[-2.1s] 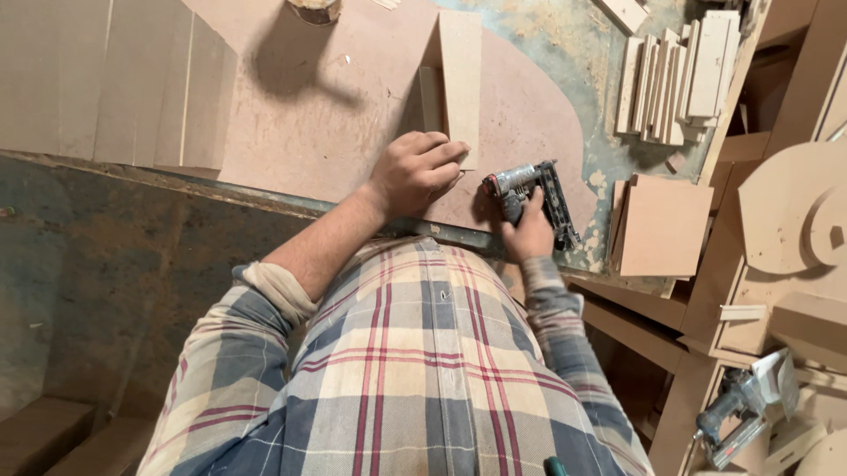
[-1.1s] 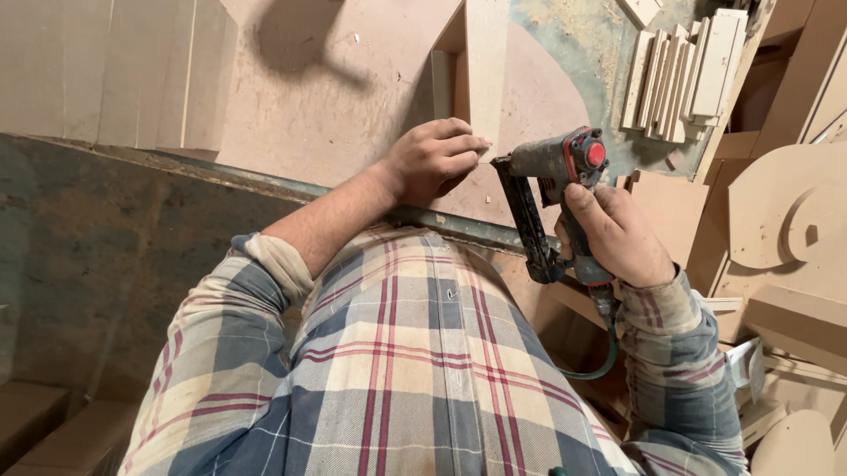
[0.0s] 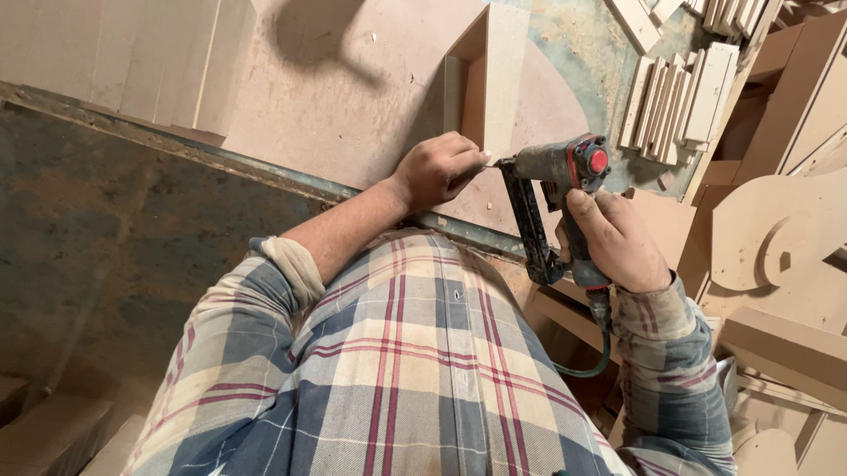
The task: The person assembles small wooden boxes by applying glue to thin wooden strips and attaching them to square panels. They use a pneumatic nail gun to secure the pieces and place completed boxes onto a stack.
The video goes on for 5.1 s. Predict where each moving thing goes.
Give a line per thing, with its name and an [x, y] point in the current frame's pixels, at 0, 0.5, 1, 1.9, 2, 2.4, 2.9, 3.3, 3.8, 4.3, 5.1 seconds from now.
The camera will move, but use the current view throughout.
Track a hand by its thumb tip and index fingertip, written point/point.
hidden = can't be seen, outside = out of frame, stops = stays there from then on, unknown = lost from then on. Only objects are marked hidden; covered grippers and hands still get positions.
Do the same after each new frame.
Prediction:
small wooden box: [487, 82] [487, 87] [471, 94] [483, 95] [489, 96] [490, 97] [494, 95] [490, 97] [485, 98] [479, 113] [480, 109]
pneumatic nail gun with red cap: [559, 201] [552, 204] [571, 186] [572, 198] [572, 198] [572, 198] [572, 198] [572, 198] [559, 210] stops
left hand: [482, 168]/[484, 160] [471, 169]/[491, 125] [486, 172]/[475, 126] [433, 168]/[447, 133] [447, 180]/[457, 131] [473, 179]/[476, 171] [475, 179]/[477, 173] [480, 182]/[473, 180] [477, 181]/[471, 180] [483, 177]/[474, 176] [469, 167]/[483, 166]
right hand: [575, 190]/[566, 229] [568, 193]/[560, 224] [560, 195]/[581, 197] [486, 183]/[495, 157] [487, 182]/[497, 157] [490, 180]/[500, 160] [496, 179]/[499, 162] [507, 189]/[524, 170] [560, 205]/[553, 213] [580, 203]/[564, 236] [581, 199]/[565, 232]

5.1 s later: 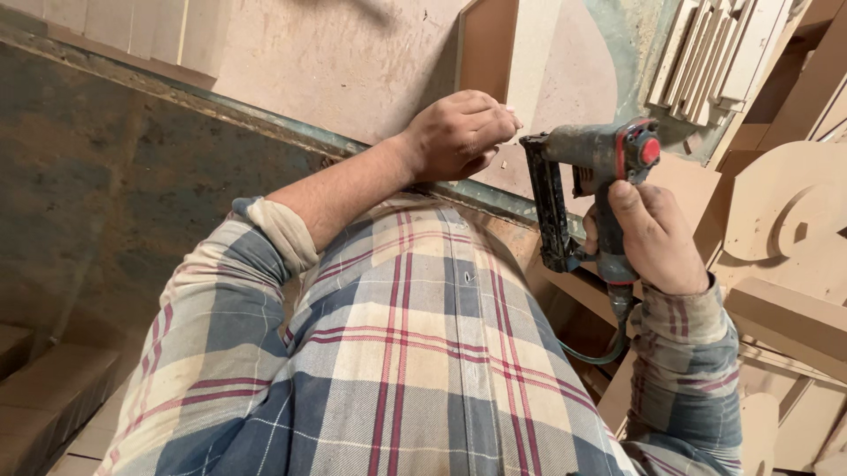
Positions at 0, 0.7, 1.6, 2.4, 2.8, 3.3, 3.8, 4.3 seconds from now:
small wooden box: [511, 59] [514, 49] [519, 51] [585, 96] outside hidden hidden hidden
left hand: [492, 129]/[508, 130] [495, 137]/[515, 127] [494, 146]/[508, 134] [505, 101]/[520, 50] [589, 51]/outside unknown

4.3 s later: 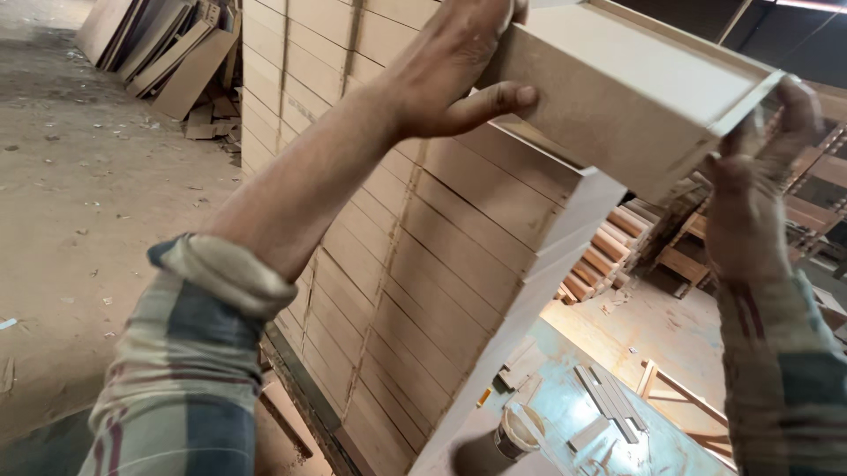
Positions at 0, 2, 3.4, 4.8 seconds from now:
right hand: [719, 163]/[784, 94] [635, 273]/[646, 265] outside outside

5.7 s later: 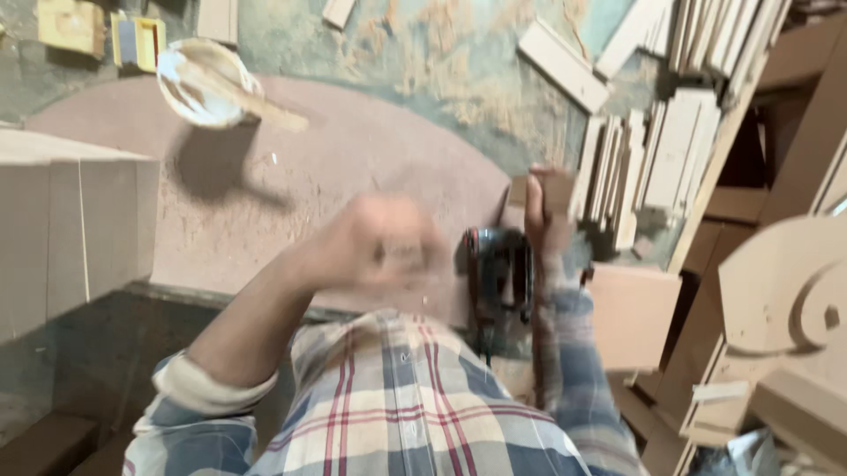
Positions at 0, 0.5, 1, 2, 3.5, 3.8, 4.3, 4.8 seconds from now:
grooved wooden strip: [543, 192] [570, 202] [582, 200] [454, 316] [343, 302] [442, 184] [345, 308] [480, 230]
small bunch of wooden strips: hidden hidden [485, 16] [290, 341] [259, 346] [252, 361] [248, 378] [276, 348]
right hand: [533, 178]/[536, 170] [542, 184]/[543, 176] [591, 200]/[558, 183] [439, 315]/[451, 286] [377, 308]/[365, 301] [446, 209]/[447, 204] [354, 307]/[356, 297] [475, 247]/[478, 235]

